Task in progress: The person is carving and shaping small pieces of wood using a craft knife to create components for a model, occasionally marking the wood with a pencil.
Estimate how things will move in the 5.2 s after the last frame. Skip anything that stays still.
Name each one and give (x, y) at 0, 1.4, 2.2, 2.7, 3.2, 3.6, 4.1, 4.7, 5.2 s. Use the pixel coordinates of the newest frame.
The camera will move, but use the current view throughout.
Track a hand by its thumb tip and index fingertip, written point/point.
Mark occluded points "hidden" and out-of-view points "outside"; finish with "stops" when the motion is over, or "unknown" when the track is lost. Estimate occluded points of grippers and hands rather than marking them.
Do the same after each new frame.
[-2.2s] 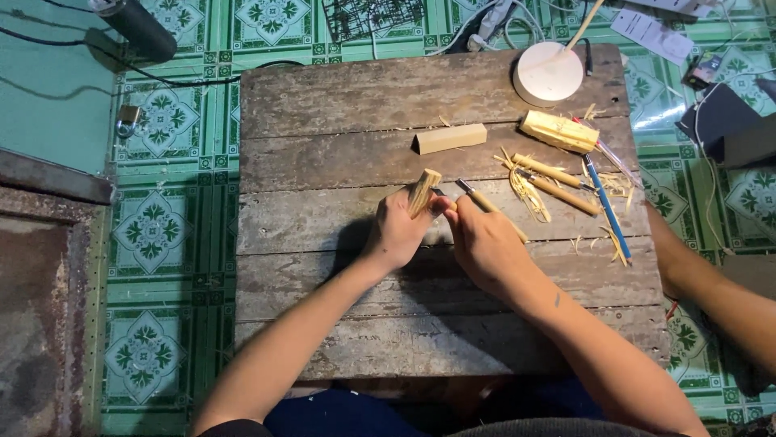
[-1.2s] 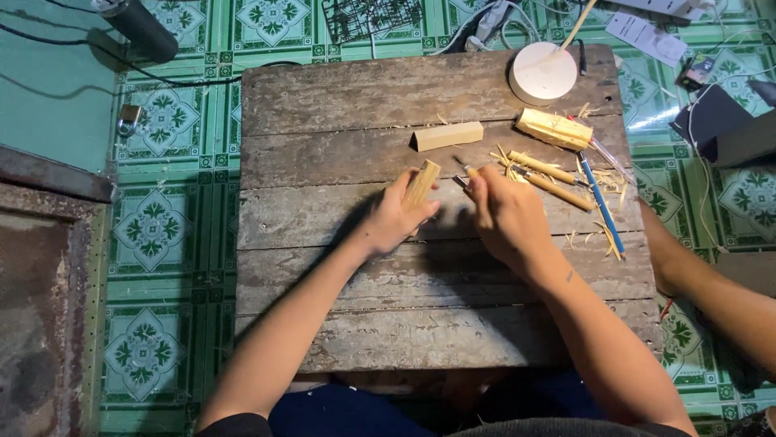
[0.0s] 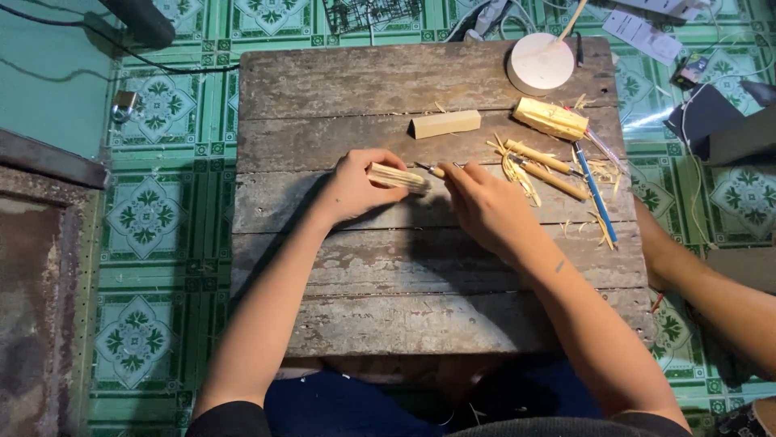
grooved wood block: (398, 178) (406, 165) stops
wooden-handled craft knife: (436, 171) (426, 181) (424, 178) (422, 174) (422, 177) (420, 180) (421, 181) (426, 190) (432, 179)
left hand: (403, 197)/(403, 174) (402, 151)/(414, 144) (398, 148)/(412, 143) (404, 149)/(414, 143) (401, 148)/(414, 145) (405, 147)/(417, 143) (402, 143)/(414, 142) (395, 140)/(408, 139) (401, 144)/(411, 131)
right hand: (448, 183)/(438, 166) (435, 192)/(428, 166) (433, 190)/(426, 161) (431, 191)/(425, 152) (432, 195)/(424, 163) (430, 195)/(421, 155) (428, 198)/(422, 162) (438, 211)/(434, 179) (440, 201)/(436, 172)

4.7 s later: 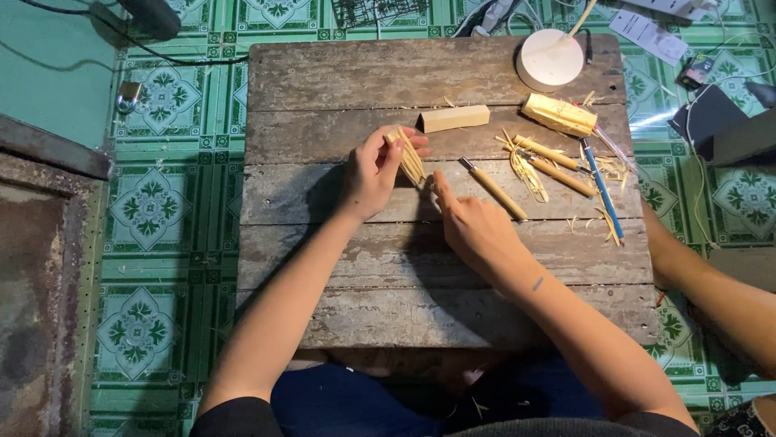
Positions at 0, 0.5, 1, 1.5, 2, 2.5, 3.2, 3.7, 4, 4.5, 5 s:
right hand: (443, 208)/(440, 176) (446, 198)/(443, 168) (440, 200)/(434, 165) (441, 192)/(431, 165) (455, 207)/(428, 158) (461, 212)/(427, 164) (463, 222)/(437, 181) (467, 226)/(443, 188) (467, 211)/(449, 177) (454, 199)/(428, 161) (465, 215)/(436, 175)

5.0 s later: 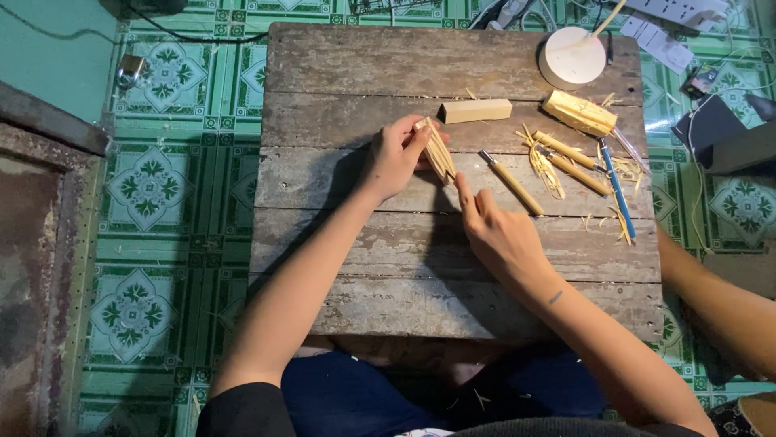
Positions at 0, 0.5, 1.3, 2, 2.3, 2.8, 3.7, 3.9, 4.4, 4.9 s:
wooden-handled craft knife: (452, 180) (459, 171) (456, 181) (458, 180) (459, 180) (460, 179) hidden hidden (462, 192) (463, 196)
right hand: (481, 210)/(456, 168) (492, 202)/(465, 162) (484, 211)/(460, 172) (476, 197)/(449, 155) (481, 211)/(457, 168) (480, 201)/(465, 168) (479, 208)/(453, 165) (485, 222)/(461, 180) (489, 230)/(466, 184) (473, 196)/(446, 149)

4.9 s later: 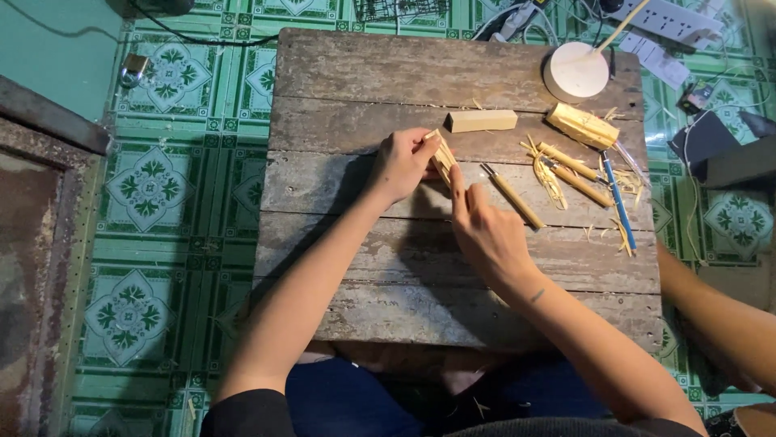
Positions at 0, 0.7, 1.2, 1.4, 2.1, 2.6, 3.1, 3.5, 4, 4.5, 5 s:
wooden-handled craft knife: (467, 206) (469, 212) hidden hidden hidden hidden (473, 220) (463, 189) (457, 181) (463, 193) (469, 205)
right hand: (477, 205)/(452, 159) (498, 244)/(476, 201) (478, 211)/(451, 162) (477, 209)/(450, 161) (477, 214)/(454, 167) (493, 228)/(467, 186) (499, 249)/(483, 214) (478, 210)/(466, 182) (475, 204)/(460, 173) (483, 219)/(462, 173) (496, 238)/(471, 196)

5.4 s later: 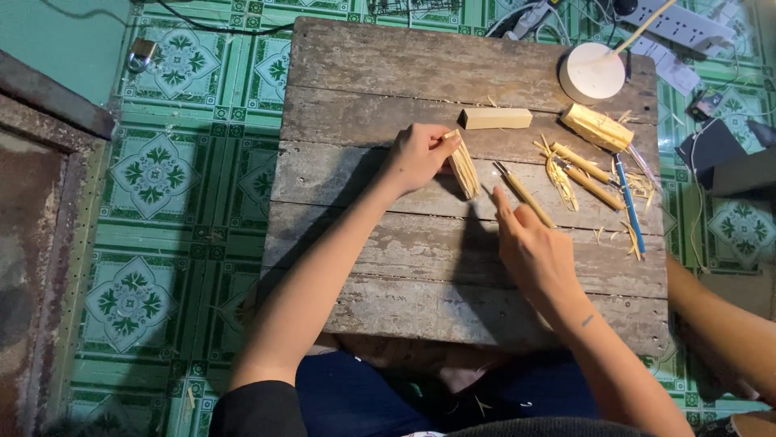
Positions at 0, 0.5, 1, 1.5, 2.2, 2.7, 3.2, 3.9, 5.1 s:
wooden-handled craft knife: (490, 194) (473, 167) (482, 202) (475, 167) (472, 164) (474, 180) (479, 201) (471, 175) (469, 179)
right hand: (508, 217)/(495, 184) (496, 197)/(475, 155) (507, 236)/(487, 196) (495, 191)/(480, 158) (491, 187)/(474, 161) (495, 207)/(479, 179) (496, 234)/(484, 197) (495, 202)/(477, 166) (496, 213)/(476, 171)

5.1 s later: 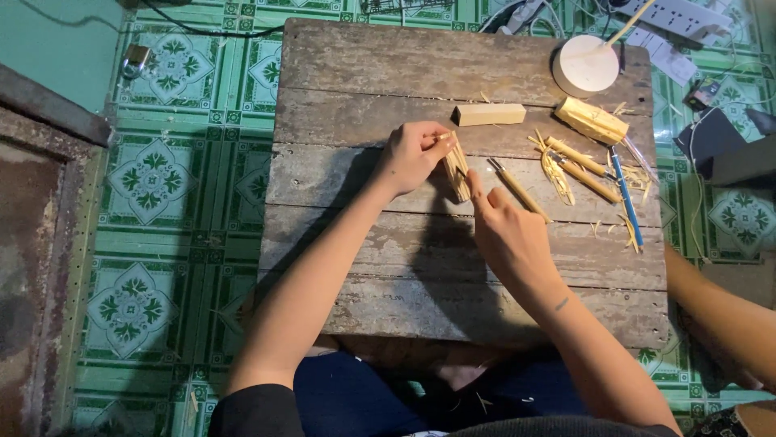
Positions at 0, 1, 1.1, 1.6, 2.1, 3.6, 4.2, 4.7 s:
wooden-handled craft knife: (466, 177) (534, 188) (517, 178) (543, 131) (459, 151) (507, 197) (446, 161) (502, 193)
left hand: (451, 143)/(454, 141) (451, 165)/(443, 143) (450, 171)/(439, 149) (445, 172)/(436, 148) (445, 174)/(436, 152) (445, 178)/(438, 157) (445, 171)/(436, 154) (445, 180)/(437, 156)
right hand: (493, 211)/(473, 169) (524, 194)/(531, 185) (516, 188)/(534, 170) (558, 105)/(541, 93) (487, 84)/(475, 125) (548, 155)/(550, 193) (486, 115)/(487, 160) (542, 154)/(541, 198)

